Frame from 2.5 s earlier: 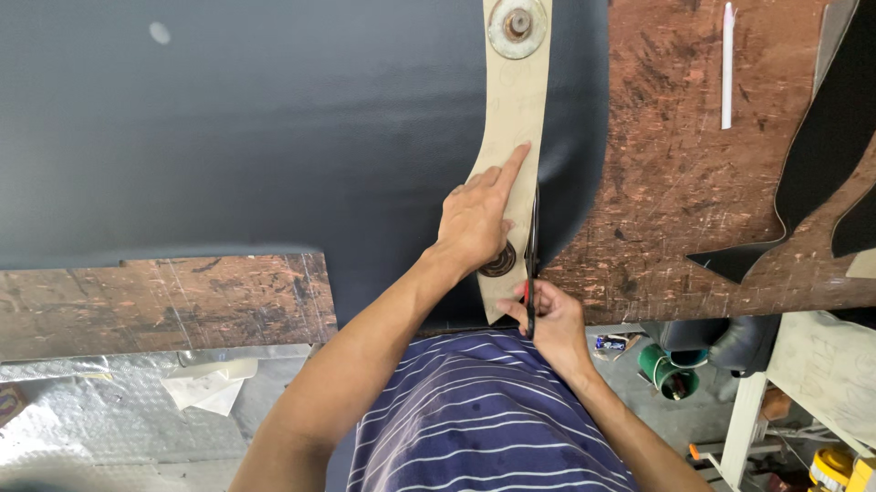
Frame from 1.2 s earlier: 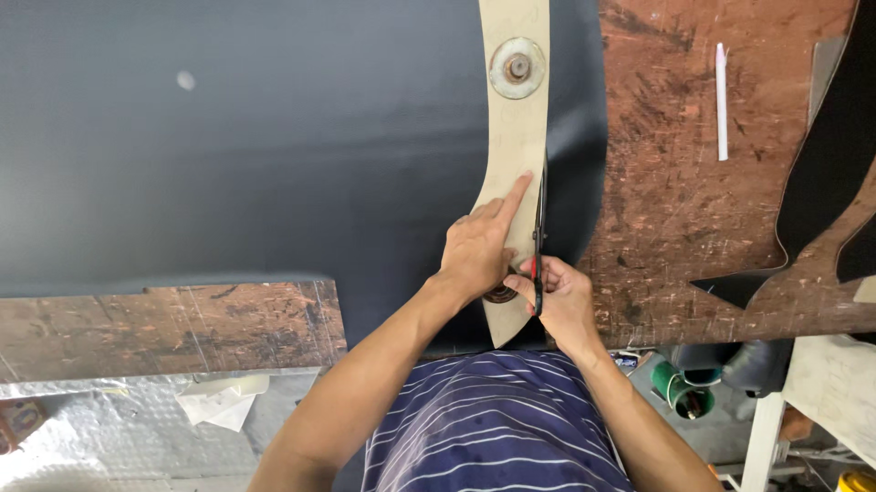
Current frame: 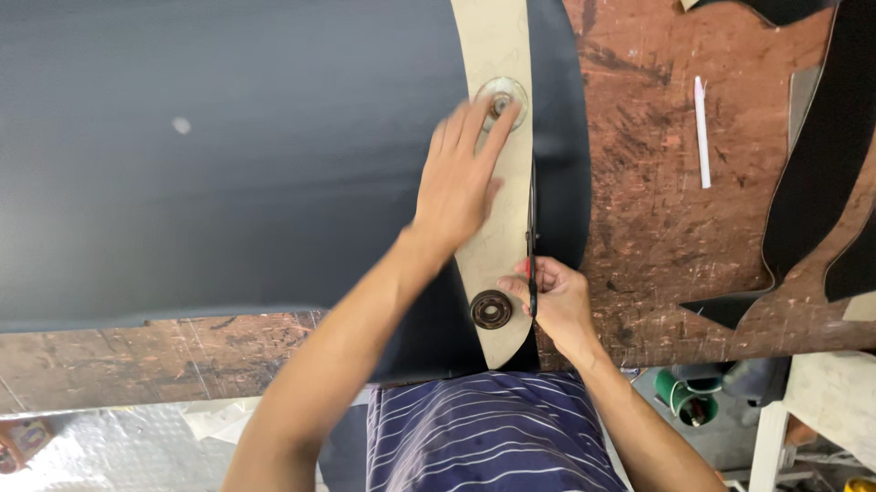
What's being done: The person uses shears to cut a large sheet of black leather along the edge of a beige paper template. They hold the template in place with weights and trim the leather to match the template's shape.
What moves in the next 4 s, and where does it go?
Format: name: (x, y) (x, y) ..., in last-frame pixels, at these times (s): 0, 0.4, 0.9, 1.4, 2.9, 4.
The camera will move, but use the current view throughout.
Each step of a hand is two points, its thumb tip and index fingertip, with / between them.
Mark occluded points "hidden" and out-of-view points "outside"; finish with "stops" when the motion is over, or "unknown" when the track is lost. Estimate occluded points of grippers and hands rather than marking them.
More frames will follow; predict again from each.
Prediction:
black shears with red-trimmed handles: (532, 243) (540, 230) (546, 198) (548, 171) (557, 85) (562, 12)
silver metal disc weight with hub: (501, 105) (509, 111) (492, 123) (486, 119) stops
left hand: (494, 185)/(513, 106) (504, 170)/(533, 86) (508, 165)/(514, 91) (510, 155)/(511, 97) (502, 8)/outside outside
right hand: (502, 280)/(514, 271) (509, 267)/(522, 261) (515, 240)/(529, 232) (517, 213)/(530, 208) (524, 133)/(541, 127) (533, 72)/(546, 65)

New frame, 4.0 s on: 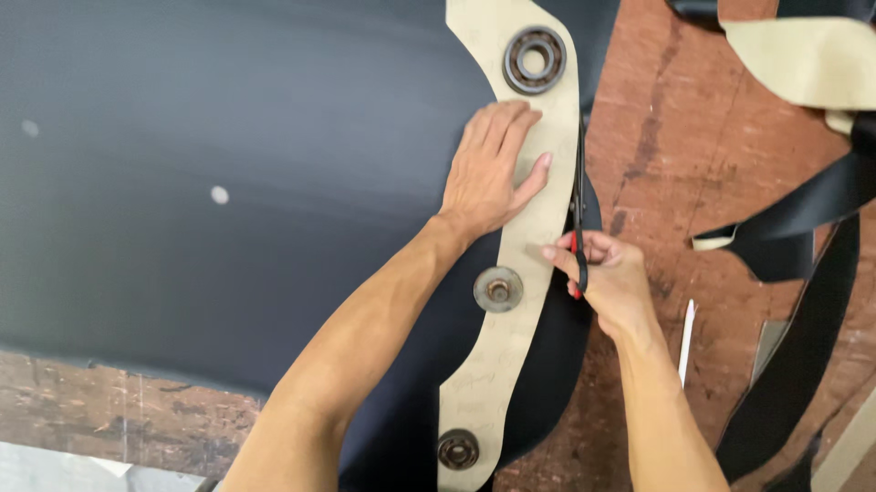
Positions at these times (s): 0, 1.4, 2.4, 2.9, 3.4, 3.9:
black shears with red-trimmed handles: (579, 212) (583, 157) (601, 116) (608, 95) (616, 78) (612, 63)
large steel ball bearing: (534, 60) (499, 86) (493, 69) (490, 65) (488, 63) (494, 69)
left hand: (545, 160)/(535, 110) (542, 87)/(530, 38) (533, 74)/(524, 23) (522, 73)/(512, 14) (521, 72)/(506, 12) (502, 61)/(500, 29)
right hand: (545, 251)/(557, 246) (564, 212)/(573, 204) (599, 181)/(600, 169) (610, 155)/(614, 150) (629, 137)/(636, 125) (634, 125)/(641, 101)

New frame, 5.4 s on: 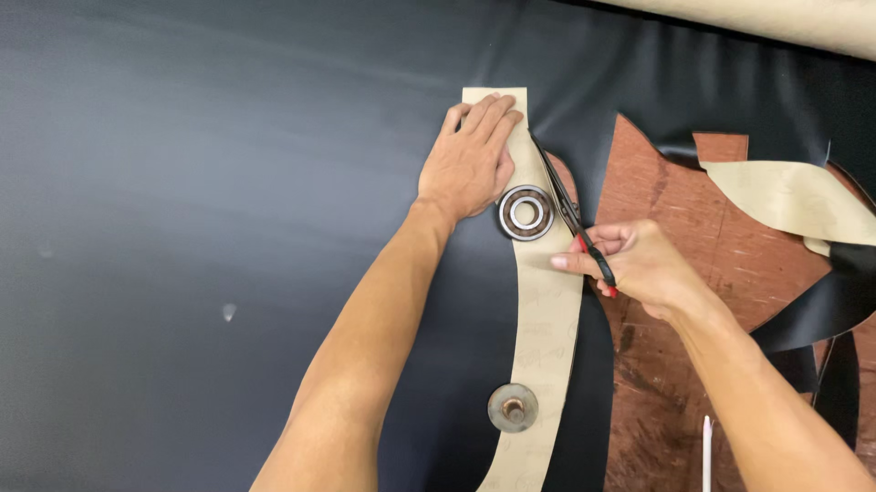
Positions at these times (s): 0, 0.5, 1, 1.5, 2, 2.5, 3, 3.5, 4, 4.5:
black shears with red-trimmed handles: (571, 213) (546, 198) (532, 180) (503, 175) (503, 166) (586, 102) (589, 91) (575, 96) (553, 95) (541, 94)
left hand: (505, 151)/(516, 112) (501, 145)/(504, 91) (506, 142)/(515, 82) (479, 152)/(488, 90) (478, 148)/(490, 89) (495, 141)/(502, 101) (497, 137)/(506, 98) (501, 146)/(498, 109) (500, 147)/(489, 115) (504, 150)/(495, 117)
right hand: (555, 263)/(568, 258) (522, 236)/(541, 244) (500, 209)/(519, 224) (470, 202)/(489, 217) (472, 199)/(484, 214) (621, 145)/(611, 136) (633, 137)/(620, 110) (617, 142)/(611, 116) (592, 141)/(589, 114) (575, 138)/(578, 112)

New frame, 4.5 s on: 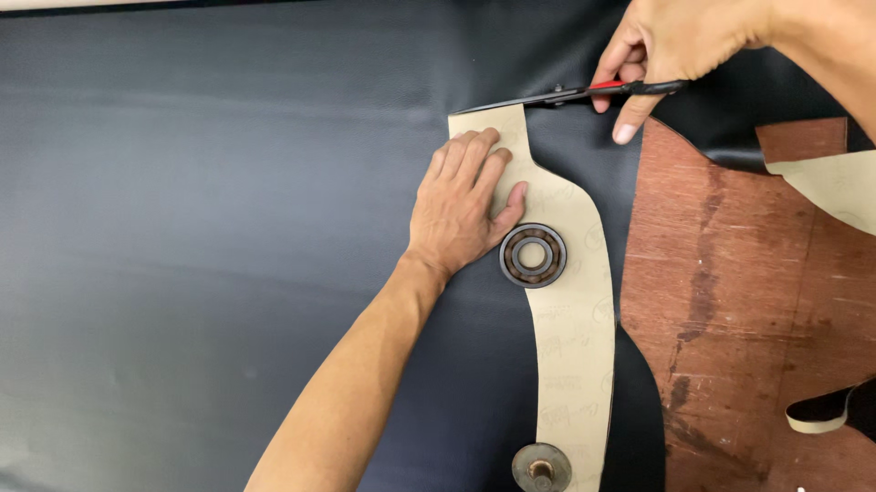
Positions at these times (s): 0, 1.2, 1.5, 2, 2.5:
black shears with red-trimmed handles: (564, 96) outside outside outside outside
large steel ball bearing: (532, 254) (490, 266) (477, 278) hidden hidden
silver metal disc weight with hub: (541, 470) (541, 470) (541, 470) (409, 463) (403, 436)
curved black leather offcut strip: (638, 440) (583, 467) (553, 482) stops
left hand: (523, 185)/(506, 152) (500, 287)/(510, 228) (483, 394)/(484, 355) (400, 448)/(432, 442) outside
right hand: (615, 143)/(616, 105) outside outside outside outside

